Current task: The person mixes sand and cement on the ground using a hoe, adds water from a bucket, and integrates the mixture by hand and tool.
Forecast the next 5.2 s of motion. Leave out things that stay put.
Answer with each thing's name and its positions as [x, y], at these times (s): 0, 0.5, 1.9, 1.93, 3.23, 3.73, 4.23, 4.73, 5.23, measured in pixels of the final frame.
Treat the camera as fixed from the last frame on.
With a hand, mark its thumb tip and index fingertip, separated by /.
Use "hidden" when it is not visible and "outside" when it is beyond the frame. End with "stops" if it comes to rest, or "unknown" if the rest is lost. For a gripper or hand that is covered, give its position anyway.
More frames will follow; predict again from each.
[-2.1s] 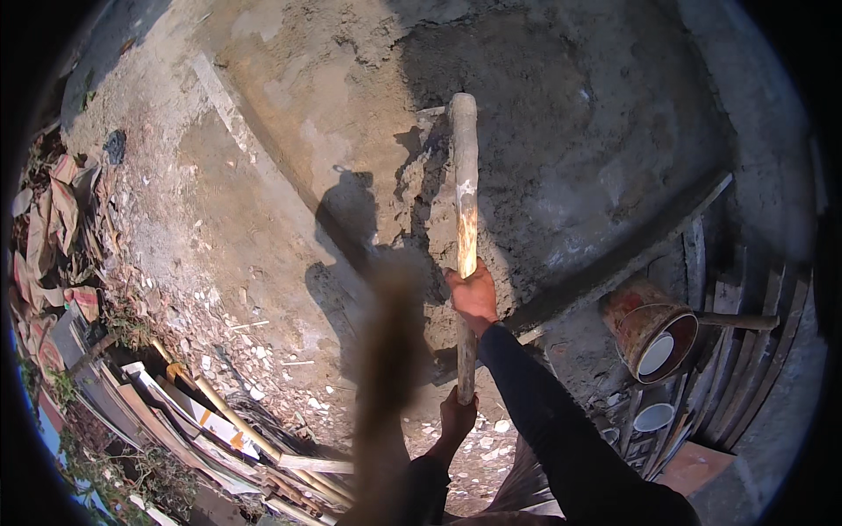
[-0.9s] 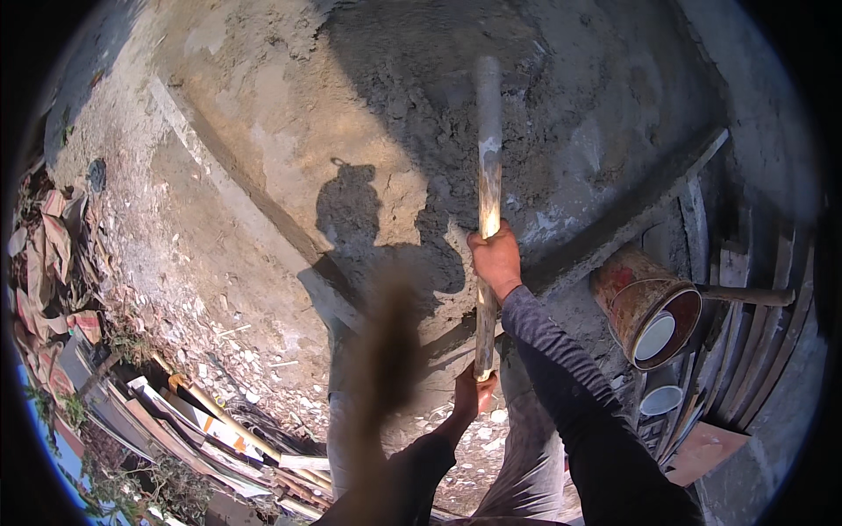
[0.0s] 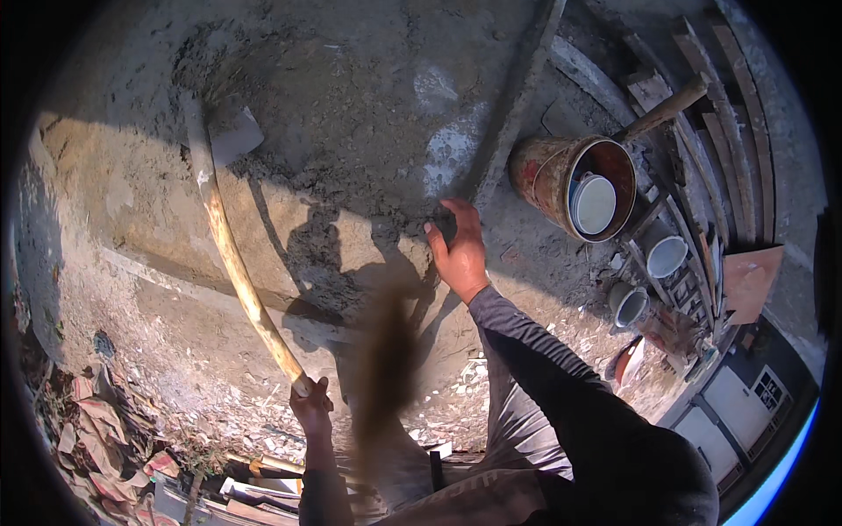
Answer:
wooden-handled hoe: [224, 243] [239, 201] [233, 211] [237, 208] [183, 248] [178, 244] [182, 234] [190, 245] [257, 265]
small white and blue pail: [593, 204] [585, 192] [581, 184] [589, 185] [360, 222] [374, 203] [373, 200] [418, 162] [469, 96]
left hand: [325, 379]/[316, 388] [211, 295]/[203, 298] [216, 295]/[207, 304] [221, 290]/[212, 299] [186, 276]/[186, 283] [178, 274]/[181, 282] [177, 277]/[177, 278] [187, 287]/[181, 299] [301, 366]/[289, 370]
right hand: [437, 228]/[452, 203] [564, 199]/[566, 191] [577, 205]/[581, 199] [583, 208]/[588, 202] [375, 233]/[377, 217] [374, 224]/[381, 192] [374, 220]/[383, 197] [436, 191]/[440, 179] [441, 144]/[453, 123]

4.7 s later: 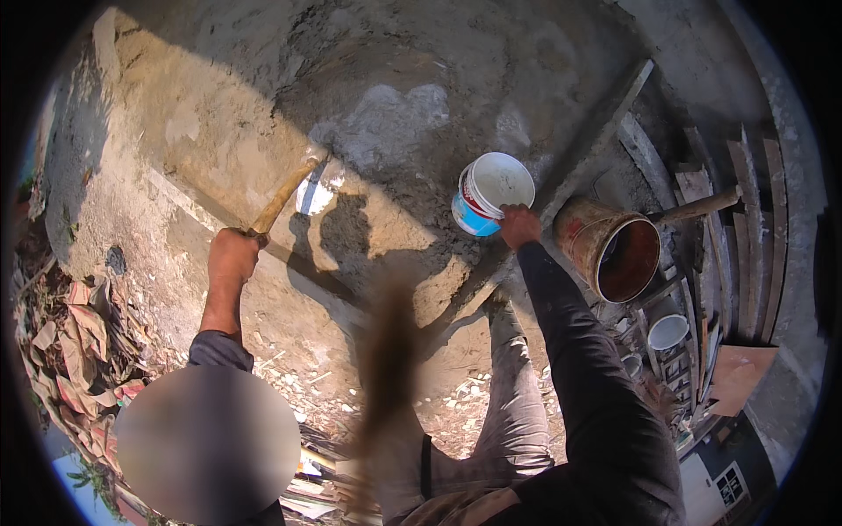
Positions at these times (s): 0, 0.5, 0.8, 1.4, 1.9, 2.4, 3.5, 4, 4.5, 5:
wooden-handled hoe: [279, 200] [325, 237] [362, 245] [381, 266] [434, 181] [472, 113] [440, 248] [436, 144] [380, 140] [321, 150]
small white and blue pail: [492, 193] [547, 148] stops
left hand: [265, 237]/[252, 245] [343, 338]/[327, 339] [412, 358]/[399, 358] [436, 394]/[432, 392] [427, 320]/[421, 309] [460, 259]/[453, 248] [444, 385]/[437, 379] [456, 266]/[449, 260] [429, 247]/[423, 245] [384, 270]/[379, 266]
right hand: [498, 222]/[504, 213] [510, 182]/[526, 167] [355, 274]/[367, 265] [383, 297]/[394, 286] [423, 199]/[427, 205] [453, 143]/[464, 136] [416, 290]/[423, 281] [424, 168]/[431, 164] [373, 164]/[380, 160] [314, 202]/[319, 192]

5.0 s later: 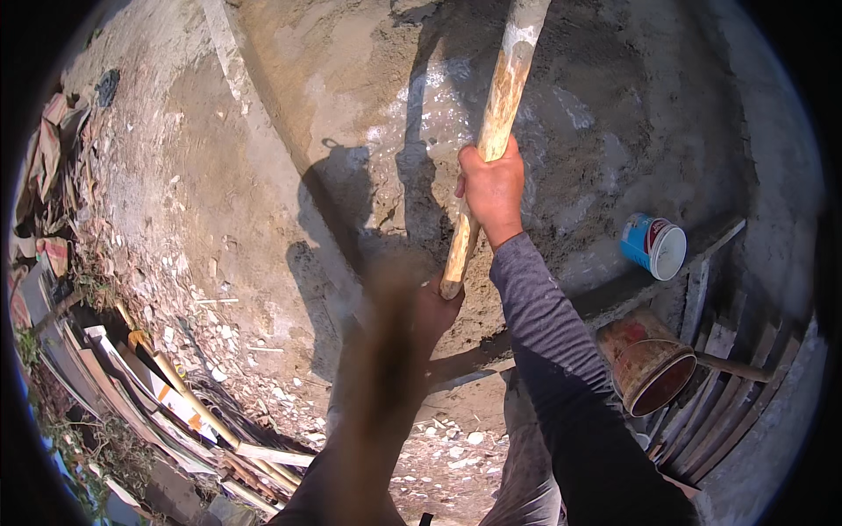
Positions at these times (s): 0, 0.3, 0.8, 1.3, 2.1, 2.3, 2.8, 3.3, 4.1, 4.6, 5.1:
wooden-handled hoe: [504, 92] [453, 186] [437, 129] [528, 304] [482, 264] [487, 323] [569, 144] [526, 344] [517, 345] [688, 229] [544, 343]
left hand: [462, 287]/[454, 277] [454, 360]/[452, 352] [453, 304]/[441, 299] [479, 475]/[469, 462] [496, 443]/[486, 432] [510, 503]/[501, 495] [547, 343]/[532, 341] [478, 509]/[467, 502] [451, 508]/[440, 502] [628, 347]/[619, 338] [440, 467]/[431, 450]
right hand: [467, 150]/[476, 141] [431, 237]/[439, 224] [420, 148]/[428, 151] [495, 359]/[507, 354] [470, 302]/[487, 291] [478, 374]/[498, 365] [538, 179]/[557, 173] [503, 397]/[516, 390] [487, 386]/[502, 384] [668, 226]/[661, 233] [515, 339]/[514, 343]

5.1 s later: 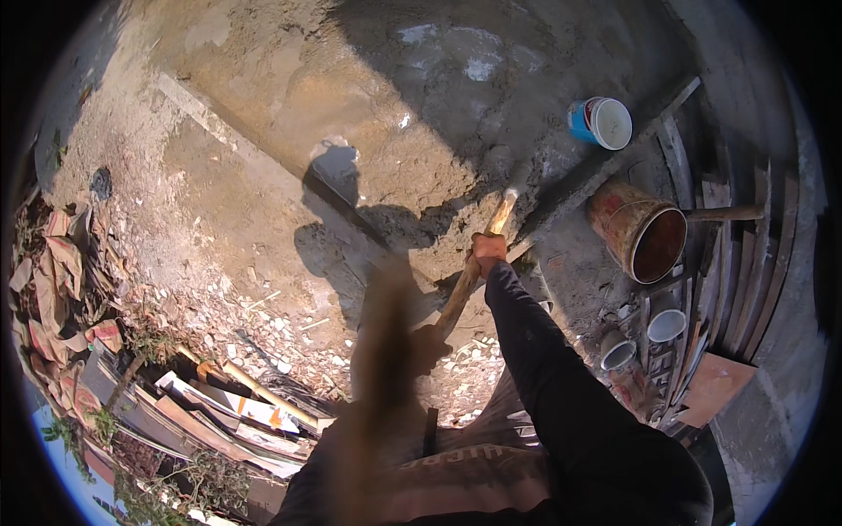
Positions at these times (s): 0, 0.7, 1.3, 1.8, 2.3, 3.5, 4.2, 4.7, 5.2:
wooden-handled hoe: [495, 226] [477, 291] [363, 124] [382, 246] [456, 140] [484, 259] [539, 249] [413, 215] [375, 205]
left hand: [444, 348]/[435, 338] [429, 448]/[415, 434] [433, 264]/[427, 264] [496, 338]/[494, 344] [514, 310]/[504, 308] [453, 357]/[438, 333] [396, 348]/[388, 339] [453, 323]/[447, 332] [437, 342]/[430, 341]
right hand: [476, 233]/[479, 238] [449, 328]/[455, 323] [362, 152]/[376, 146] [399, 267]/[409, 253] [451, 176]/[466, 174] [468, 248]/[468, 252] [465, 283]/[471, 286] [498, 156]/[504, 162] [395, 221]/[409, 209]

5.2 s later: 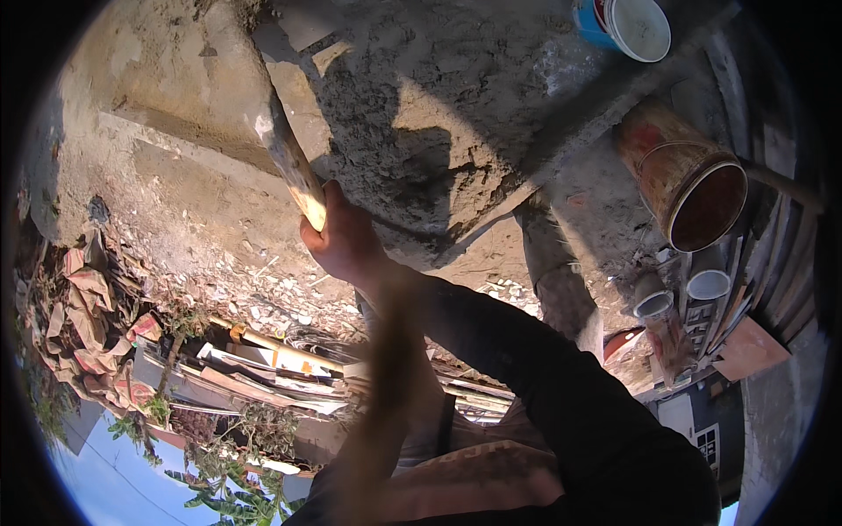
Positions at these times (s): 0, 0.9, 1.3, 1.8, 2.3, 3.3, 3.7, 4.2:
wooden-handled hoe: [303, 184] [303, 147] [199, 33] outside [212, 13] [309, 204] hidden hidden
small white and blue pail: [624, 24] [624, 24] [632, 32] [490, 241] [448, 281] [660, 364] [651, 362] [678, 350]
left hand: [414, 322]/[408, 318] [344, 333]/[336, 326] [161, 65]/[139, 77] [192, 35]/[167, 65] [200, 50]/[183, 75] [340, 261]/[337, 275] [348, 329]/[343, 336] [341, 258]/[337, 253]
right hand: [309, 216]/[327, 193] [535, 58]/[572, 31] [622, 47]/[623, 33] [489, 235]/[495, 198] [438, 299]/[446, 276] [638, 407]/[655, 397] [634, 397]/[649, 389] [656, 397]/[674, 384]

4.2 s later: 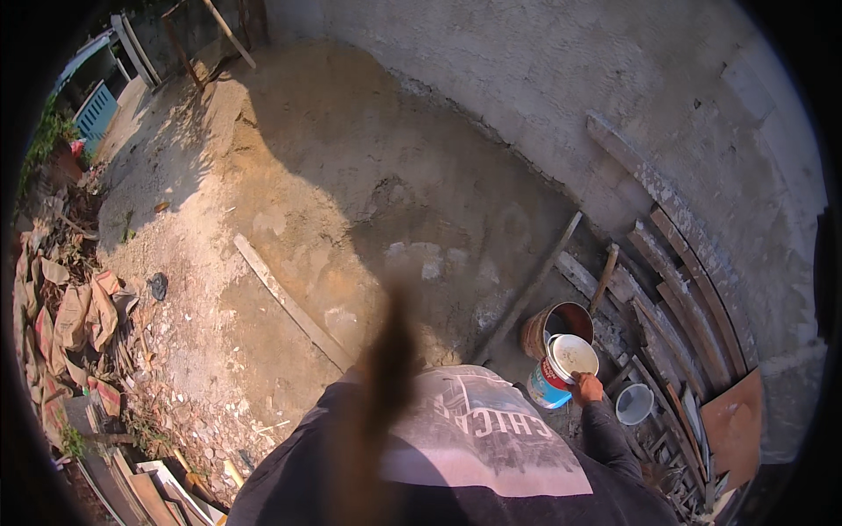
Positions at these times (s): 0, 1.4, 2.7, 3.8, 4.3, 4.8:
wooden-handled hoe: hidden hidden [380, 332] [447, 245] [467, 259] [425, 239]
small white and blue pail: [563, 370] [525, 307] [551, 320] [551, 320] [551, 320] hidden
left hand: [384, 353]/[379, 358] [362, 434]/[362, 436] [385, 370]/[380, 369] [459, 320]/[456, 322] [456, 334]/[450, 334] [416, 319]/[412, 319]
right hand: [564, 387]/[570, 376] [521, 308]/[531, 291] [465, 345]/[471, 349] [440, 258]/[444, 258] [456, 270]/[460, 270] [409, 258]/[413, 257]

